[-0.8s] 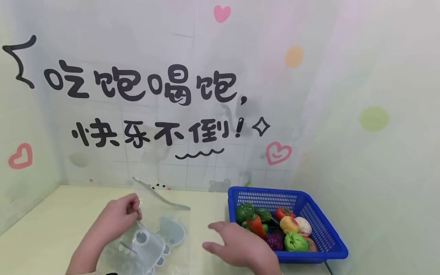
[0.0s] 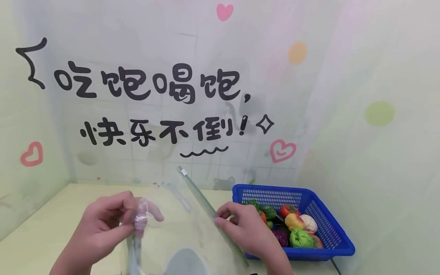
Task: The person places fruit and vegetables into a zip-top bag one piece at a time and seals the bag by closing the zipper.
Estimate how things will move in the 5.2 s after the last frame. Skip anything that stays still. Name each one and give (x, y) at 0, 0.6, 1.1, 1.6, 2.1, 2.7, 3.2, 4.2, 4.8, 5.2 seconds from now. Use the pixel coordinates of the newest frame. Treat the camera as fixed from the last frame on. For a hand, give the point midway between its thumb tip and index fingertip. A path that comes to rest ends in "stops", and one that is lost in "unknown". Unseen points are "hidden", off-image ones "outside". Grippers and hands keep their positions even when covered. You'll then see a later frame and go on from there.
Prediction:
clear zip-top bag: (180, 233) (211, 230) (203, 233) (201, 233) (202, 233) (203, 233) (207, 233) (200, 228) (199, 230) (196, 230)
orange carrot with green top: (262, 217) (262, 217) (262, 217) (262, 217) hidden hidden hidden (257, 218) (265, 185) (242, 188)
left hand: (129, 223) (149, 255) (200, 236) (201, 237) (186, 230) (162, 218) (176, 218) (180, 208) (181, 210) (184, 212)
right hand: (209, 217) (222, 201) (200, 222) (201, 221) (210, 216) (239, 213) (236, 206) (248, 208) (256, 186) (246, 186)

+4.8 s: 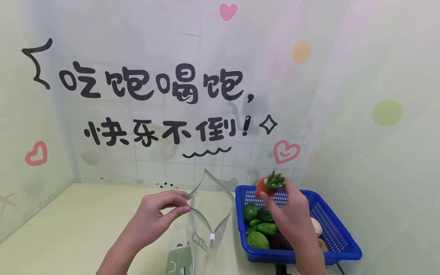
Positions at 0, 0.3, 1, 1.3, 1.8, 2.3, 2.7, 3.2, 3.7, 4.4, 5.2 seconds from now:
clear zip-top bag: (201, 231) (198, 231) (205, 233) (211, 234) (212, 226) stops
orange carrot with green top: (268, 186) (245, 187) (222, 227) (202, 256) (213, 256) (214, 257) (218, 257) (221, 258) (218, 263) stops
purple cabbage: (278, 242) (278, 242) (278, 242) (278, 242) (278, 242) (278, 242) (278, 242) (278, 242) (282, 244) (282, 244) (276, 183)
left hand: (183, 210) (186, 212) (193, 217) (193, 214) (175, 194) (176, 194) (179, 196) (180, 197) stops
right hand: (260, 186) (249, 186) (219, 208) (220, 203) (238, 191) (241, 190) (252, 192) (253, 199) (263, 229) (265, 231) (271, 181)

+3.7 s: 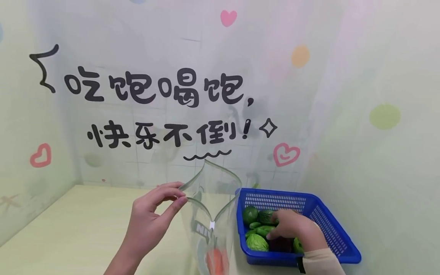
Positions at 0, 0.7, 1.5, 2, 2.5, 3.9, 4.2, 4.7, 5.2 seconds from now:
clear zip-top bag: (211, 227) (211, 227) (212, 228) (218, 231) (220, 233) (215, 229) (214, 229) stops
orange carrot with green top: (216, 260) (216, 261) (216, 261) (215, 263) (217, 263) (216, 260) (217, 262) (214, 266) (209, 267)
purple cabbage: (280, 244) (281, 244) (271, 182) (250, 193) (237, 196) (208, 272) (208, 271) hidden hidden
left hand: (179, 200) (180, 201) (181, 201) (187, 206) (192, 211) (172, 196) (177, 198) (182, 204) (180, 204)
right hand: (262, 231) (264, 233) (270, 182) (252, 199) (237, 200) (243, 207) (239, 209) (242, 186) (256, 207)

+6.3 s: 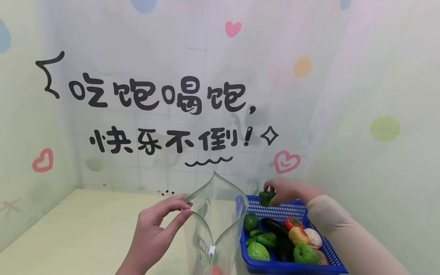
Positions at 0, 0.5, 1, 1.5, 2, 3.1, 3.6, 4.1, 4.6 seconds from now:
clear zip-top bag: (214, 235) (212, 234) (212, 236) (217, 236) (217, 236) (220, 242) (219, 240) stops
orange carrot with green top: (216, 270) (213, 270) (211, 271) (208, 271) (208, 272) outside outside stops
dark green cucumber: (266, 197) (245, 162) (209, 192) (201, 248) (201, 252) outside (204, 268) (210, 260) (208, 265)
round green lime: (251, 222) (251, 222) (251, 222) (251, 222) (251, 222) (252, 222) (250, 219) (255, 193) (231, 162)
right hand: (261, 199) (240, 165) (206, 196) (207, 192) (225, 160) (239, 220) (239, 223) (244, 196) (219, 164)

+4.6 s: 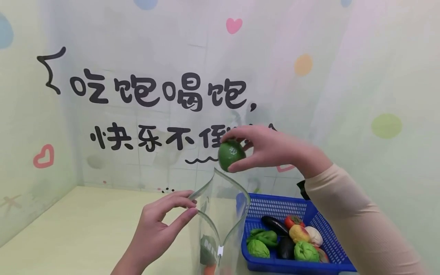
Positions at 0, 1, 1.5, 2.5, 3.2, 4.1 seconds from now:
round green lime: (232, 156) (209, 267) stops
right hand: (220, 158) (209, 209) (213, 177) (268, 215) (288, 230) (286, 224)

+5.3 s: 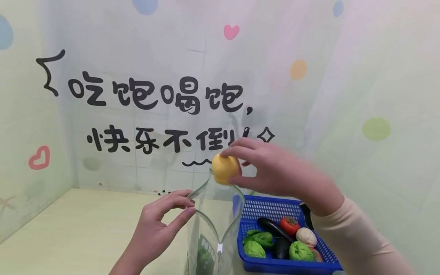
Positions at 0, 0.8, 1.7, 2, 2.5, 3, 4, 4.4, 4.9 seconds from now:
yellow pear with red blush: (225, 169) (203, 231) (203, 230) (204, 229) (205, 229) (205, 231) stops
light green cabbage: (301, 252) (301, 252) (301, 252) (301, 252) (301, 252) (302, 252) (294, 219) (282, 200) (255, 207)
right hand: (219, 173) (215, 194) (252, 208) (266, 224) (283, 244) (285, 246) (284, 216) (280, 203) (253, 216)

